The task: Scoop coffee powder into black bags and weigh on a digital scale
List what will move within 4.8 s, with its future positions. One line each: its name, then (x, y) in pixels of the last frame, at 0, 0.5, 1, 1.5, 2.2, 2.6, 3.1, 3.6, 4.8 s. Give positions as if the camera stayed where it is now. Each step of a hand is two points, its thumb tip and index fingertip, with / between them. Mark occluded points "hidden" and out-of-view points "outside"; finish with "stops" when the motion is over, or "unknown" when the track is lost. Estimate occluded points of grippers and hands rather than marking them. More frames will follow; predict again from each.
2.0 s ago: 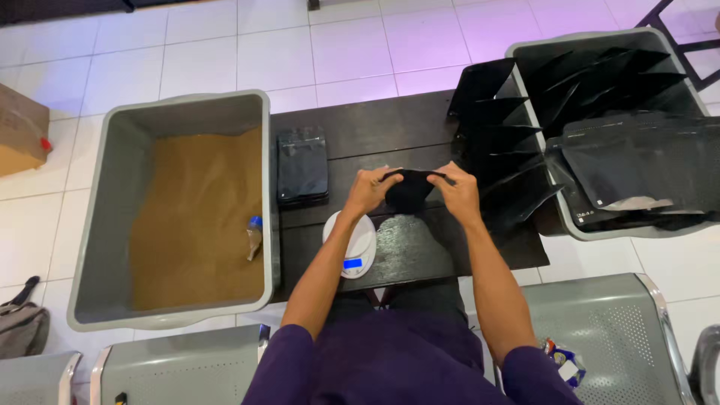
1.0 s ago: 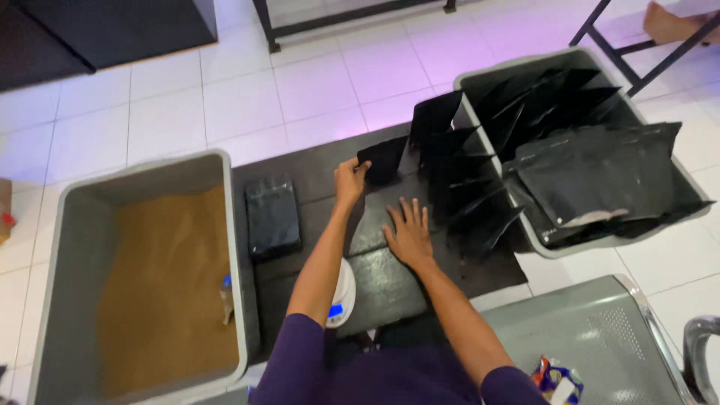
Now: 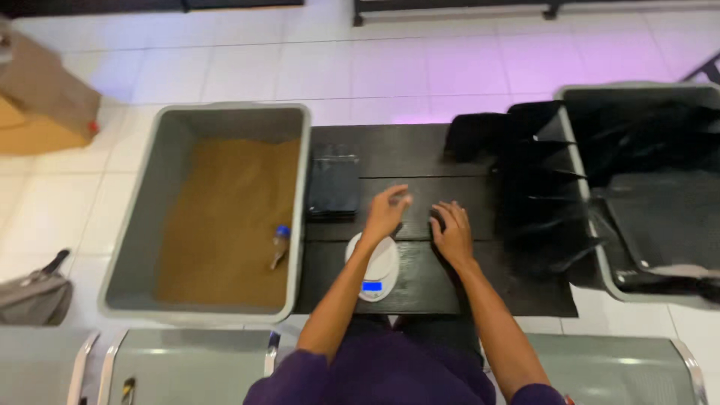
black stand-up pouch: (334, 181) (330, 176) (362, 189) (367, 199) (367, 191) (381, 198) (390, 206) (393, 193) (415, 220)
left hand: (410, 198)/(407, 186) (338, 249)/(340, 240) (330, 245)/(314, 227) (346, 225)/(346, 227) (369, 234)/(362, 238) (368, 234)/(366, 234) (368, 221)/(370, 227) (367, 210)/(347, 188) (357, 198)/(359, 202)
right hand: (431, 219)/(433, 204) (329, 206)/(332, 198) (407, 185)/(395, 185) (408, 211)/(415, 208) (358, 234)/(366, 225) (379, 228)/(381, 227) (389, 223)/(382, 226) (421, 231)/(409, 226) (445, 234)/(449, 232)

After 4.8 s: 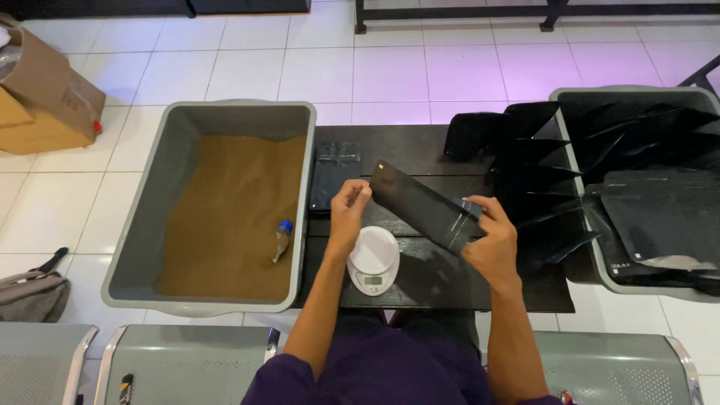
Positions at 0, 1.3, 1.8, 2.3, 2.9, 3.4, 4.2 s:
black stand-up pouch: (425, 208) (312, 210) (166, 235) (159, 228) (161, 227) (200, 220) (159, 226)
cut plastic bottle scoop with blue cap: (282, 240) hidden (282, 236) (285, 239) (252, 258) (236, 174) (214, 147)
left hand: (368, 188)/(370, 192) (312, 226)/(290, 183) (190, 222)/(132, 221) (189, 221)/(124, 218) (193, 224)/(123, 220) (228, 234)/(166, 204) (189, 220)/(124, 222)
right hand: (455, 221)/(459, 218) (330, 224)/(328, 199) (290, 219)/(282, 224) (287, 233)/(285, 220) (261, 262)/(253, 250) (250, 174)/(238, 163) (234, 146)/(216, 135)

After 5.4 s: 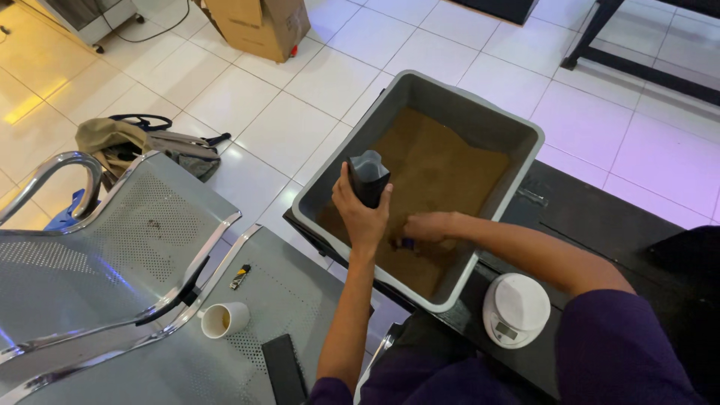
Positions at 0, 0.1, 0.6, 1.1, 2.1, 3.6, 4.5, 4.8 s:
black stand-up pouch: (369, 180) (371, 181) (392, 189) (396, 194) (376, 183) (379, 183) (382, 180) (388, 183)
cut plastic bottle scoop with blue cap: (401, 241) (406, 240) (449, 159) (411, 171) (401, 220) (426, 163) (433, 182) (429, 141)
left hand: (392, 186)/(342, 164) (393, 187)/(344, 163) (409, 207)/(370, 166) (412, 213)/(380, 170) (396, 191)/(351, 162) (398, 191)/(357, 158) (397, 195)/(362, 159) (400, 201)/(370, 162)
right hand: (409, 248)/(409, 243) (420, 249)/(410, 241) (465, 164)/(452, 149) (436, 169)/(416, 161) (398, 233)/(394, 220) (437, 152)/(423, 151) (448, 186)/(434, 176) (445, 141)/(432, 126)

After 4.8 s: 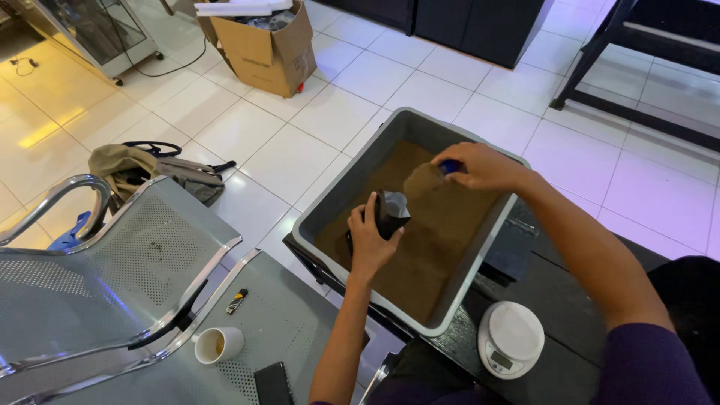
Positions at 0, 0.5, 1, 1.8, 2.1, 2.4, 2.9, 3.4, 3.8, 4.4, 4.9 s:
black stand-up pouch: (390, 215) (388, 215) (402, 211) (634, 355) (608, 370) (603, 361) (529, 336) (522, 329) (522, 329) (530, 317) (498, 263)
cut plastic bottle scoop with blue cap: (430, 177) (408, 183) (407, 257) stops
left hand: (402, 233)/(373, 195) (400, 232)/(372, 195) (421, 223)/(386, 184) (611, 335)/(641, 320) (592, 339)/(602, 330) (583, 329)/(598, 327) (504, 322)/(519, 306) (472, 316)/(481, 305) (474, 319)/(482, 307) (501, 312)/(504, 310) (484, 274)/(485, 272)
right hand: (444, 177)/(433, 163) (431, 189)/(416, 184) (412, 245)/(415, 229) (641, 381)/(647, 379) (626, 390)/(629, 385) (623, 374)/(625, 374) (547, 352)/(554, 342) (565, 360)/(564, 348) (556, 361)/(556, 354) (549, 342)/(551, 342) (520, 305)/(551, 267)

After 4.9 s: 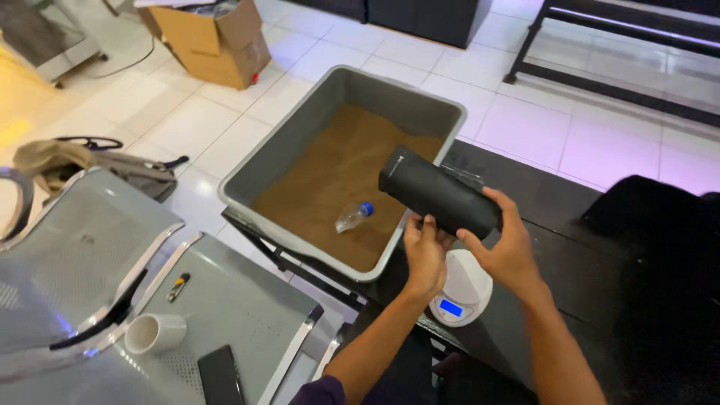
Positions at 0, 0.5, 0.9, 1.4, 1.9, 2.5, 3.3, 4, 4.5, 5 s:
black stand-up pouch: (439, 195) (427, 196) (431, 201) (450, 226) (481, 271) (478, 270) (465, 238) (425, 209) (440, 226) (476, 274)
left hand: (428, 212)/(430, 210) (427, 213)/(427, 206) (429, 221)/(428, 212) (425, 236)/(432, 228) (451, 261)/(456, 245) (424, 249)/(433, 245) (440, 244)/(444, 246) (430, 232)/(432, 229) (423, 244)/(421, 240) (443, 269)/(444, 256)
right hand: (461, 231)/(489, 187) (452, 224)/(469, 178) (456, 230)/(475, 189) (480, 252)/(481, 250) (505, 290)/(509, 284) (520, 292)/(515, 287) (501, 266)/(501, 256) (449, 237)/(469, 192) (478, 253)/(479, 249) (502, 297)/(509, 287)

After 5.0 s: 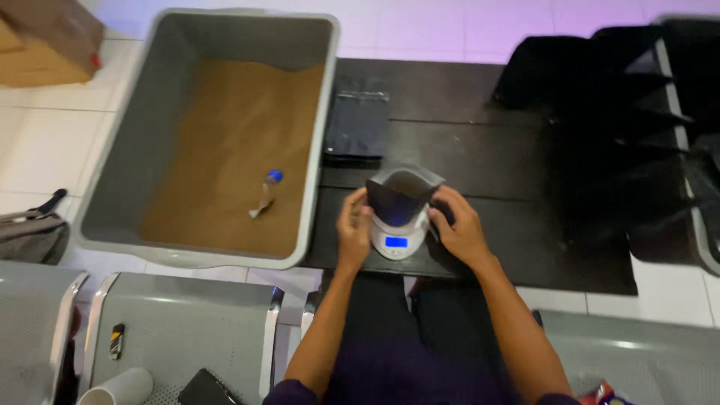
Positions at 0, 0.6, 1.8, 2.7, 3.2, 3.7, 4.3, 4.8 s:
black stand-up pouch: (401, 197) (396, 196) (339, 160) (316, 163) (372, 177) (399, 197) stops
left hand: (367, 207)/(365, 191) (342, 198)/(354, 192) (347, 185)/(345, 185) (344, 185)/(341, 177) (357, 200)/(357, 193) (330, 205)/(342, 192) (340, 199)/(347, 191) (373, 201)/(374, 193)
right hand: (431, 209)/(434, 197) (444, 210)/(442, 200) (372, 209)/(391, 156) (356, 190)/(359, 135) (411, 189)/(410, 187) (443, 211)/(442, 194) (444, 204)/(439, 196) (428, 196)/(429, 190)

